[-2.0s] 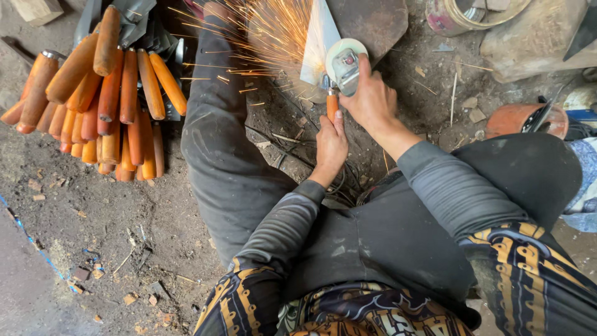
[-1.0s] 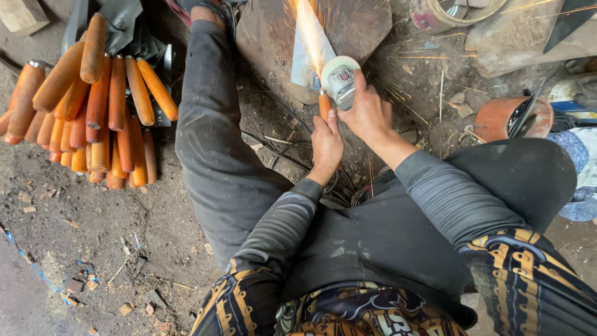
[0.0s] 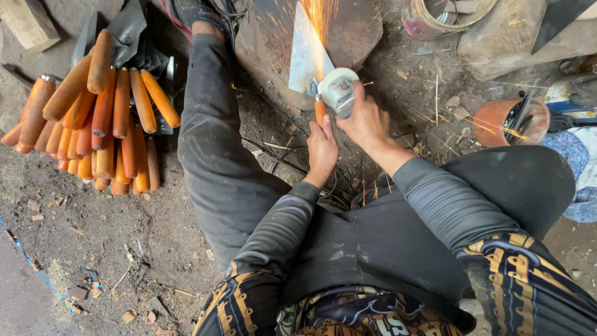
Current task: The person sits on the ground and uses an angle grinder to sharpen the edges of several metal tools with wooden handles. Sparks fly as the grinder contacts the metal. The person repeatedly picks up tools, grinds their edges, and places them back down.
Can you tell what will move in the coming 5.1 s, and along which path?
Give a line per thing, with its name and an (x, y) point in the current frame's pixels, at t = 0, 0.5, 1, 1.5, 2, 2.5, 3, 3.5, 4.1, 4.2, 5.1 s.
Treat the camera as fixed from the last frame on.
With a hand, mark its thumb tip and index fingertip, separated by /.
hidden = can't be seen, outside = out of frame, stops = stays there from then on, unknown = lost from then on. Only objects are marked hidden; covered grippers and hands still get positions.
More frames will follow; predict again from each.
pointed steel trowel with orange wooden handle: (313, 87) (315, 86) (314, 89) (312, 87) (314, 86) (314, 83) (315, 85) (318, 85) (317, 84) (318, 84) (326, 85)
corded angle grinder with white disc: (343, 102) (341, 83) (340, 88) (339, 94) (340, 92) (342, 94) (343, 102) (344, 88) (345, 99) (345, 94) (356, 88)
right hand: (339, 118)/(358, 78) (334, 101)/(352, 60) (333, 106)/(353, 63) (333, 110)/(352, 71) (331, 108)/(354, 69) (333, 111)/(356, 74) (336, 116)/(357, 78) (333, 105)/(357, 71) (337, 116)/(357, 78) (337, 110)/(358, 72) (349, 105)/(371, 68)

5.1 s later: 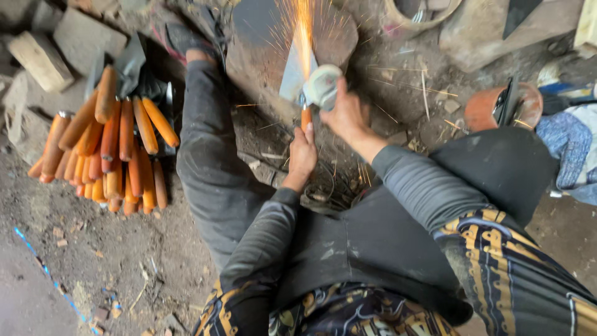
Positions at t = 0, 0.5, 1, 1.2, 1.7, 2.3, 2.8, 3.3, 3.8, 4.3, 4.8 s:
pointed steel trowel with orange wooden handle: (301, 95) (260, 74) (267, 78) (280, 81) (287, 86) (294, 89) stops
corded angle grinder with white disc: (328, 96) (357, 69) (354, 75) (332, 86) (314, 90) (309, 81) (310, 80) (310, 81) (306, 71) (307, 77) (308, 79)
left hand: (309, 124)/(306, 134) (200, 120)/(223, 103) (207, 19)/(206, 25) (246, 15)/(243, 20) (245, 26)/(241, 32) (264, 16)/(259, 24) (268, 17)/(262, 22) (268, 15)/(260, 19) (265, 15)/(256, 17) (263, 17)/(255, 24) (261, 16)/(253, 22)
right hand: (324, 112)/(341, 77) (340, 82)/(373, 55) (336, 87)/(369, 50) (323, 104)/(344, 66) (311, 107)/(323, 66) (304, 98)/(319, 56) (305, 98)/(318, 56) (307, 99)/(318, 56) (297, 88)/(314, 54) (301, 94)/(316, 54) (302, 97)/(317, 58)

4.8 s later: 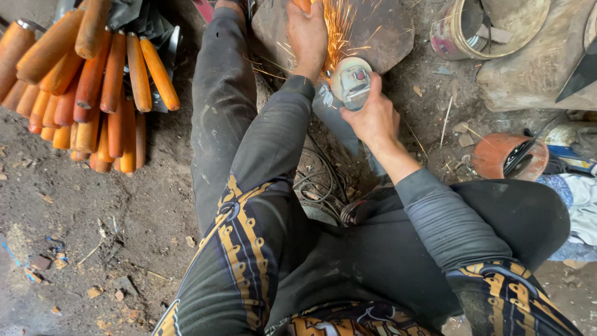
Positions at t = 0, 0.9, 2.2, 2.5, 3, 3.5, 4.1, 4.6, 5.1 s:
corded angle grinder with white disc: (355, 94) (353, 91) (354, 94) (362, 93) (360, 95) (359, 81) (354, 86) (390, 76) (381, 96)
left hand: (317, 1)/(304, 3) outside/(301, 3) (313, 0)/(300, 8) (312, 3)/(300, 10) (314, 4)/(302, 13) (313, 4)/(302, 11) (322, 4)/(310, 8) (276, 22)/(253, 22) (295, 131)/(274, 134)
right hand: (342, 111)/(372, 74) (340, 106)/(369, 72) (345, 109)/(373, 69) (347, 111)/(377, 73) (348, 111)/(377, 72) (343, 98)/(374, 62) (341, 104)/(372, 65) (370, 90)/(410, 60) (363, 111)/(401, 79)

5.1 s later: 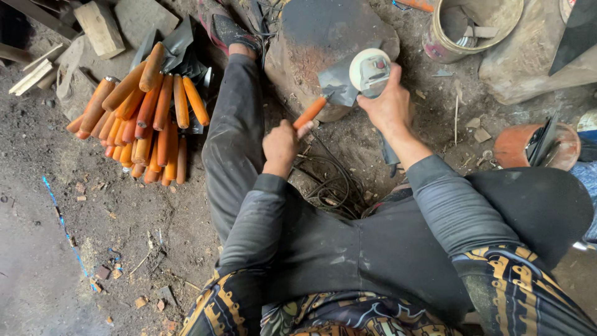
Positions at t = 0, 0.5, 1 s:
corded angle grinder with white disc: (374, 82) (353, 106) (349, 88)
left hand: (306, 124)/(289, 130) (347, 135)/(340, 139) (332, 138)/(322, 140)
right hand: (360, 97)/(390, 65) (346, 123)/(367, 87) (342, 106)/(362, 67)

